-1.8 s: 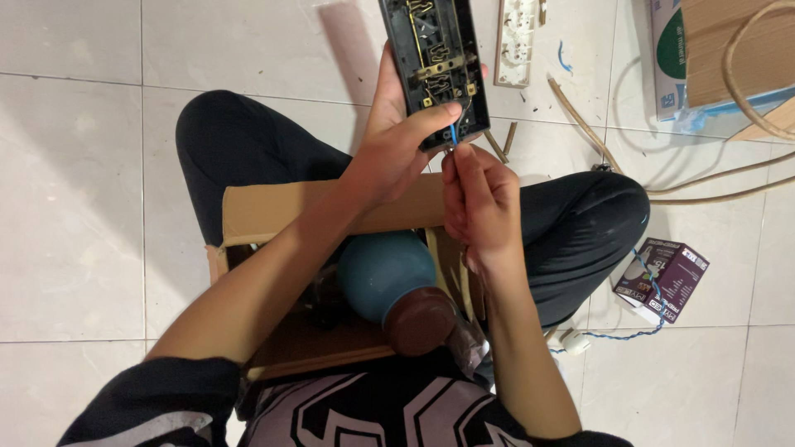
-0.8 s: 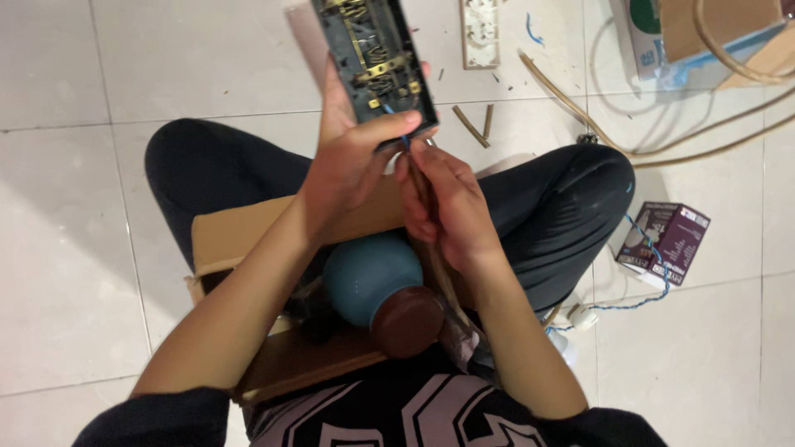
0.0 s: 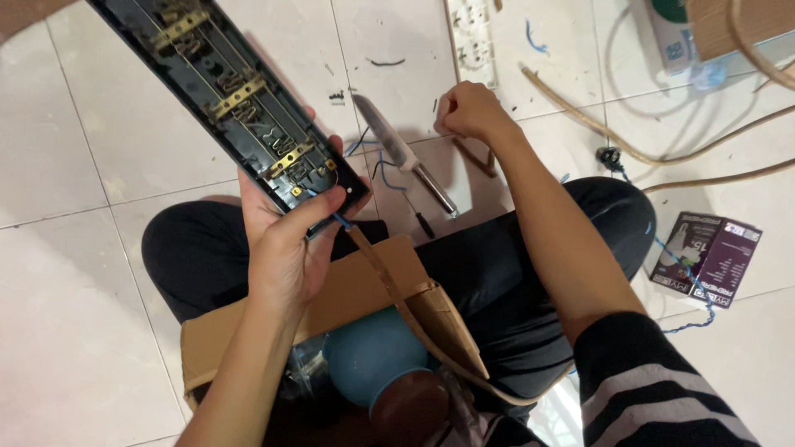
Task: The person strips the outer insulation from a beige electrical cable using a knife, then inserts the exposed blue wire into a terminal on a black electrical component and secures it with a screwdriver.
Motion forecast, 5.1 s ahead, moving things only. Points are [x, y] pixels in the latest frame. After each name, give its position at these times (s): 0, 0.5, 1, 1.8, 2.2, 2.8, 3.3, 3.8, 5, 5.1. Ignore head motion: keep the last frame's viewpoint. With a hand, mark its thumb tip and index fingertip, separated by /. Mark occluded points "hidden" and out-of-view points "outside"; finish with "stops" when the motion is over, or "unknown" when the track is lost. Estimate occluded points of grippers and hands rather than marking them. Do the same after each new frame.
black power strip housing with brass contacts: [236, 102] [255, 84] [240, 87] [214, 78] [216, 80] [215, 102] [244, 98] [254, 99] [260, 100] [262, 103]
beige cable with exposed blue wire: [393, 292] [400, 268] [404, 284] [395, 295] [398, 303] [362, 314] [365, 308] [367, 308] [383, 303] [383, 302]
black-handled screwdriver: [421, 221] [421, 221] [434, 221] [356, 86] [377, 59] [433, 170] [413, 198] [385, 213] [425, 162] [446, 173]
small metal screw: hidden hidden hidden hidden hidden [354, 179] [334, 182] [319, 188] hidden hidden
left hand: [338, 197]/[280, 120] [345, 175]/[286, 100] [338, 174]/[268, 95] [335, 187]/[265, 105] [335, 191]/[260, 107] [315, 209]/[227, 106] [333, 208]/[238, 101] [340, 206]/[239, 100] [336, 193]/[259, 92] [342, 193]/[271, 96]
right hand: [447, 116]/[445, 121] [504, 74]/[501, 71] [427, 214]/[429, 203] [359, 96]/[357, 91] [356, 75]/[356, 73] [366, 186]/[372, 178] [343, 188]/[345, 180] [327, 196]/[329, 184] [356, 146]/[360, 138] [451, 112]/[428, 119]

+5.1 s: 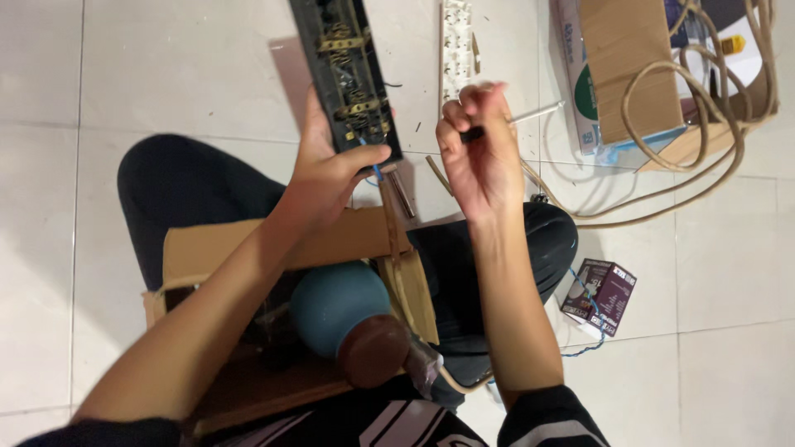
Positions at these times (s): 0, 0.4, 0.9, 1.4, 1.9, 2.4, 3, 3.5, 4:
black power strip housing with brass contacts: [347, 72] [347, 74] [332, 80] [332, 58] [328, 53] [302, 59] [325, 65] [363, 101] [372, 111]
beige cable with exposed blue wire: [395, 248] [396, 251] [402, 242] [409, 217] [411, 210] [398, 212] [409, 217] [403, 216] [396, 248]
black-handled screwdriver: [484, 129] [503, 156] [474, 78] [407, 125] [454, 108] [367, 133] [438, 128] [534, 122] [461, 155]
small metal screw: hidden hidden hidden hidden hidden hidden hidden [501, 95] [411, 145]
left hand: [387, 151]/[349, 72] [384, 149]/[346, 72] [376, 138]/[325, 70] [381, 134]/[342, 74] [373, 128]/[335, 74] [358, 122]/[316, 87] [381, 143]/[324, 75] [389, 149]/[342, 76] [395, 163]/[344, 82]
right hand: [495, 92]/[478, 95] [537, 134]/[525, 131] [473, 55]/[473, 65] [402, 121]/[390, 122] [450, 94]/[443, 98] [356, 130]/[357, 127] [344, 124]/[340, 120] [511, 99]/[504, 103] [419, 145]/[421, 148]

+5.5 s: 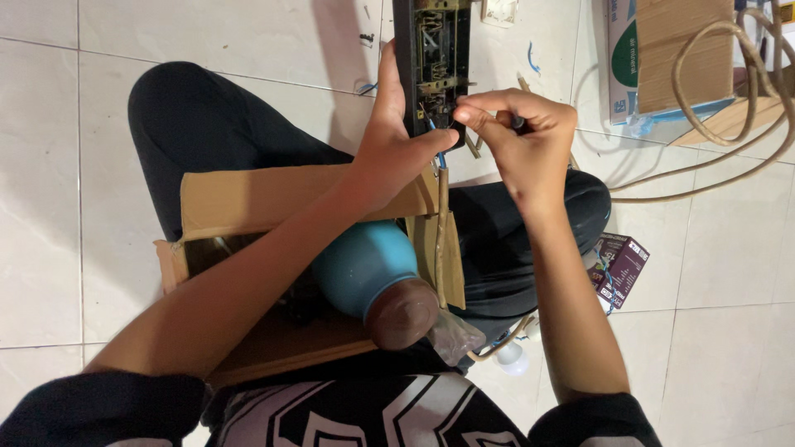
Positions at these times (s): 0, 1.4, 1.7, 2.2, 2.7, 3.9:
black-handled screwdriver: [515, 122] [553, 116] [535, 115] [531, 114] [527, 105] [521, 105]
right hand: [458, 110]/[465, 101] [566, 115]/[607, 104] [547, 118]/[594, 114] [541, 115]/[587, 110] [558, 106]/[570, 65] [523, 94]/[555, 83]

